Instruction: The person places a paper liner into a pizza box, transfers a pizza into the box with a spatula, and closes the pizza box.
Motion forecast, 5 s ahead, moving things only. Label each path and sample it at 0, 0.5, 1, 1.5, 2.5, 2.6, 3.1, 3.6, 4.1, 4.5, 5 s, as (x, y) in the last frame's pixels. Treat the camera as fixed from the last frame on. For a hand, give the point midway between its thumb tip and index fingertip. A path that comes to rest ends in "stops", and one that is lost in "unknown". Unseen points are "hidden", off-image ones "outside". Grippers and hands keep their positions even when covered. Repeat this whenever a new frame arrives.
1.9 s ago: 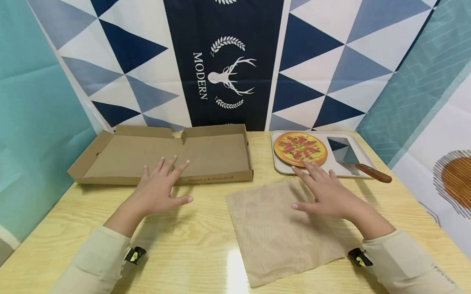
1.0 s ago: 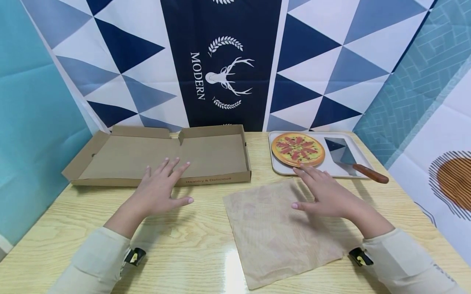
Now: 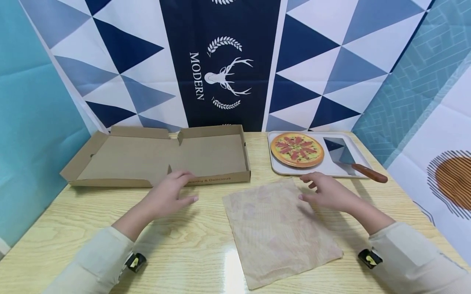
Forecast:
brown paper liner: (278, 230) (278, 230) (278, 230) (278, 230) (278, 231) (277, 230) (277, 223) (276, 217) (271, 205) (264, 201) (257, 191)
left hand: (204, 187) (211, 195) (218, 200) (223, 201) (229, 203) (229, 203) (227, 203) (230, 203) (232, 193) (228, 192) (223, 187)
right hand: (307, 188) (309, 192) (309, 195) (307, 201) (303, 197) (303, 195) (304, 190) (306, 186) (307, 180) (305, 177) (301, 171)

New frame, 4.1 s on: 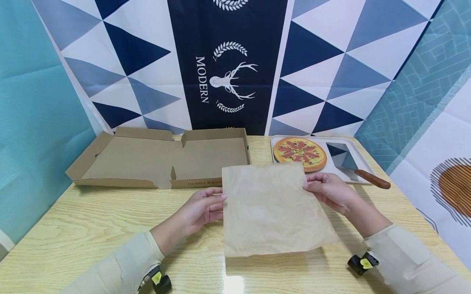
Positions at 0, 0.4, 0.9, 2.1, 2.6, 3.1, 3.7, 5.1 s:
brown paper liner: (273, 208) (267, 204) (260, 194) (248, 176) (247, 168) (246, 163) (246, 165) (236, 157)
left hand: (234, 195) (231, 195) (226, 189) (214, 171) (207, 169) (206, 176) (194, 175) (186, 171)
right hand: (310, 184) (307, 181) (304, 175) (294, 169) (293, 164) (291, 161) (290, 161) (280, 150)

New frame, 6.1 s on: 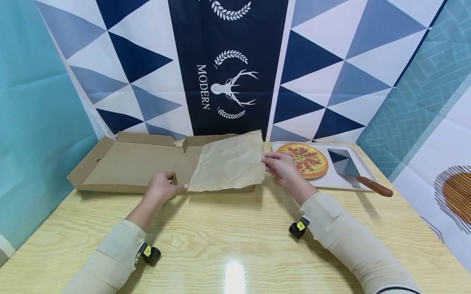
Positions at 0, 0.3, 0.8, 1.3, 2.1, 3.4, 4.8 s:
brown paper liner: (229, 163) (228, 161) (229, 157) (229, 159) (220, 162) (218, 164) (213, 163)
right hand: (270, 157) (268, 153) (266, 146) (264, 149) (254, 151) (255, 154) (257, 155)

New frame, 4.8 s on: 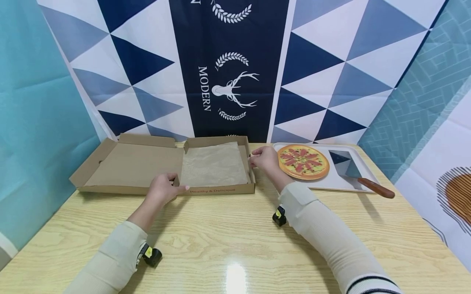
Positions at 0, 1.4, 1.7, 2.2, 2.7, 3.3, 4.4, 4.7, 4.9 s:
left hand: (189, 180) (188, 180) (187, 178) (191, 174) (208, 181) (221, 184) (256, 189) (265, 190) (271, 190)
right hand: (258, 157) (265, 163) (269, 166) (274, 169) (282, 172) (294, 174) (309, 176) (312, 176) (313, 176)

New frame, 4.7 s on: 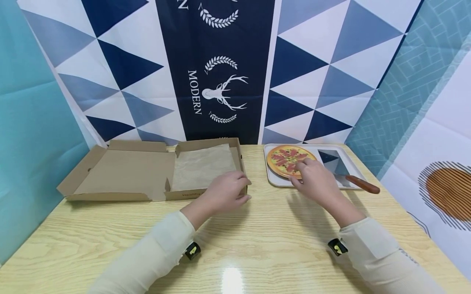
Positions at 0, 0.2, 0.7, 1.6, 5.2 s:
metal spatula with wooden handle: (344, 175) (344, 175) (344, 175) (344, 175) (362, 175)
left hand: (257, 191) (263, 191) (267, 196) (274, 198) (277, 173)
right hand: (302, 175) (303, 175) (306, 175) (314, 172) (394, 190)

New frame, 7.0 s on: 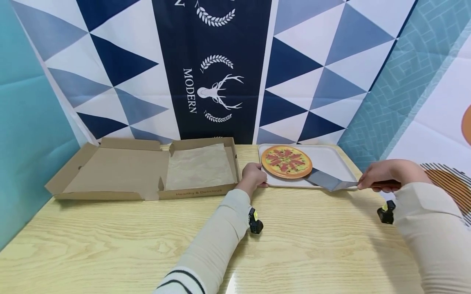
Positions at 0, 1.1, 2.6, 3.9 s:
metal spatula with wooden handle: (344, 185) (325, 178) (315, 175) (310, 172)
right hand: (366, 190) (351, 183) (338, 183) (330, 180)

